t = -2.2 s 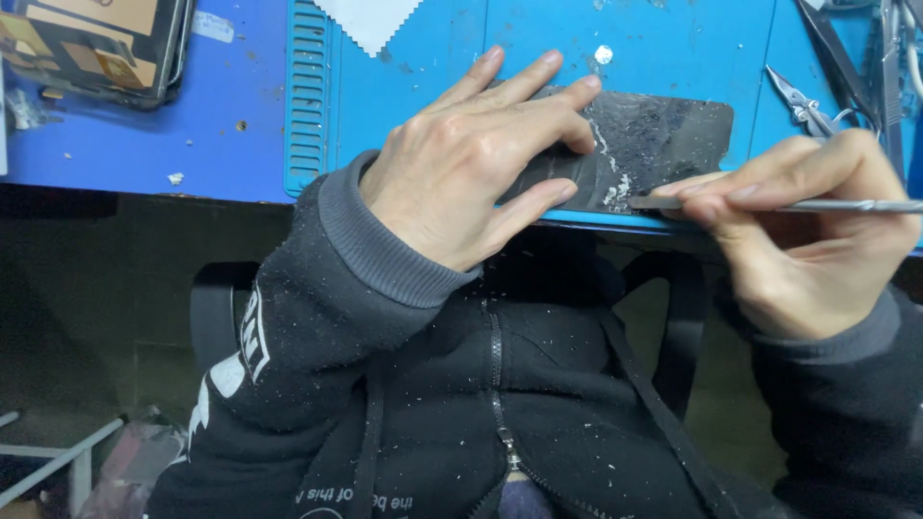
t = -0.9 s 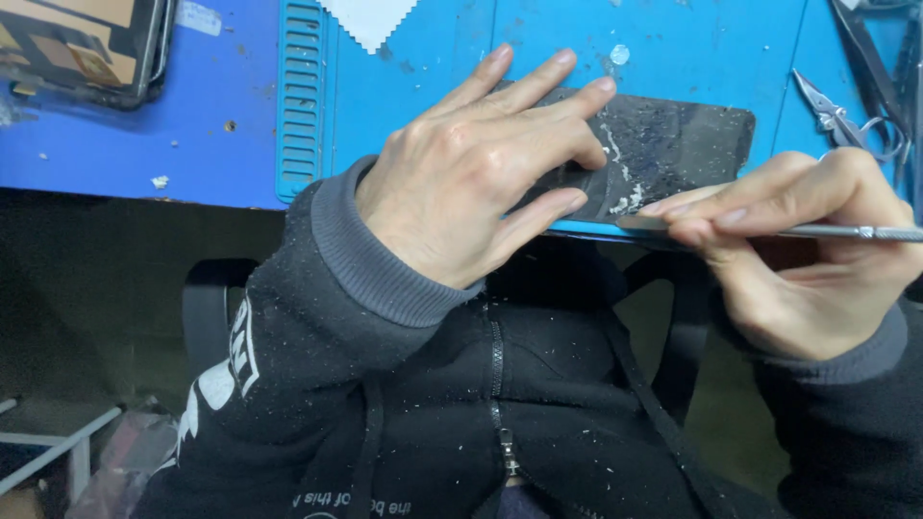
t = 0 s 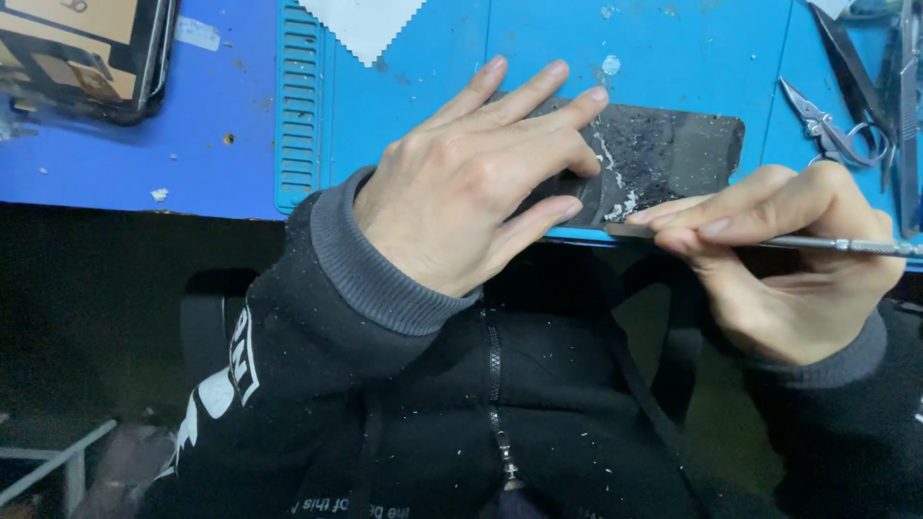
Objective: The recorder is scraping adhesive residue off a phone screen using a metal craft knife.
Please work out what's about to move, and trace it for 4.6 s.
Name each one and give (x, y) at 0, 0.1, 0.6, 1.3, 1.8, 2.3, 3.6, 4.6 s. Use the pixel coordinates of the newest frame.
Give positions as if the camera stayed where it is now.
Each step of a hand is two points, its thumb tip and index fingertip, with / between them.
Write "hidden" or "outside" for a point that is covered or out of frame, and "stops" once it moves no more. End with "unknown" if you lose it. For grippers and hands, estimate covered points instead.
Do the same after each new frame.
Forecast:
metal craft knife: (782, 241) (809, 240) (787, 243) (798, 252) (809, 246) (796, 242) (796, 241) (879, 211)
left hand: (569, 209)/(572, 171) (570, 209)/(573, 170) (570, 210)/(572, 172) (569, 213)/(581, 148) (569, 214)/(571, 173) (568, 211)/(569, 171) (574, 207)/(608, 83) (585, 199)/(608, 105)
right hand: (688, 232)/(738, 224) (697, 231)/(750, 223) (694, 237)/(745, 224) (684, 235)/(734, 228) (694, 233)/(745, 228) (696, 232)/(746, 226) (693, 228)/(748, 227) (718, 211)/(776, 205)

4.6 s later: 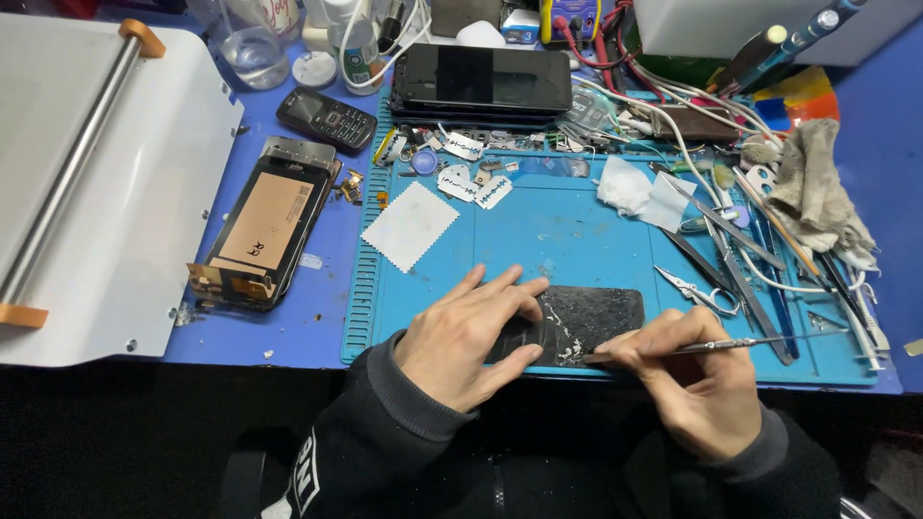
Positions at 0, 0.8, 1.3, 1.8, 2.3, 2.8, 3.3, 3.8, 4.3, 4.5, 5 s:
metal craft knife: (701, 347) (694, 333) (697, 335) (689, 331) (687, 326) (685, 319) (696, 329) (692, 346) (677, 363) (660, 365) (667, 358)
left hand: (533, 351)/(533, 301) (531, 345)/(536, 283) (533, 343)/(538, 278) (531, 345)/(535, 282) (531, 346)/(536, 278) (531, 352)/(538, 281) (529, 355)/(535, 285) (526, 361)/(530, 293) (529, 360)/(530, 291) (528, 360)/(529, 290) (529, 352)/(535, 284)
right hand: (621, 358)/(646, 349) (621, 339)/(649, 327) (636, 341)/(667, 324) (631, 344)/(656, 329) (630, 341)/(650, 326) (631, 330)/(647, 315) (636, 338)/(653, 327) (637, 343)/(667, 334) (621, 363)/(642, 348) (614, 364)/(635, 351) (609, 362)/(631, 360)

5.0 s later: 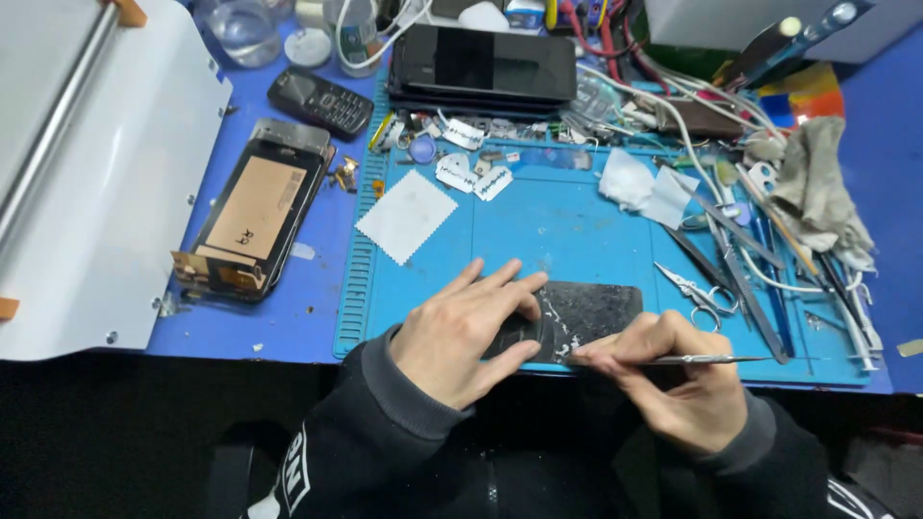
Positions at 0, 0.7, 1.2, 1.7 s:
metal craft knife: (672, 359) (679, 363) (669, 364) (684, 373)

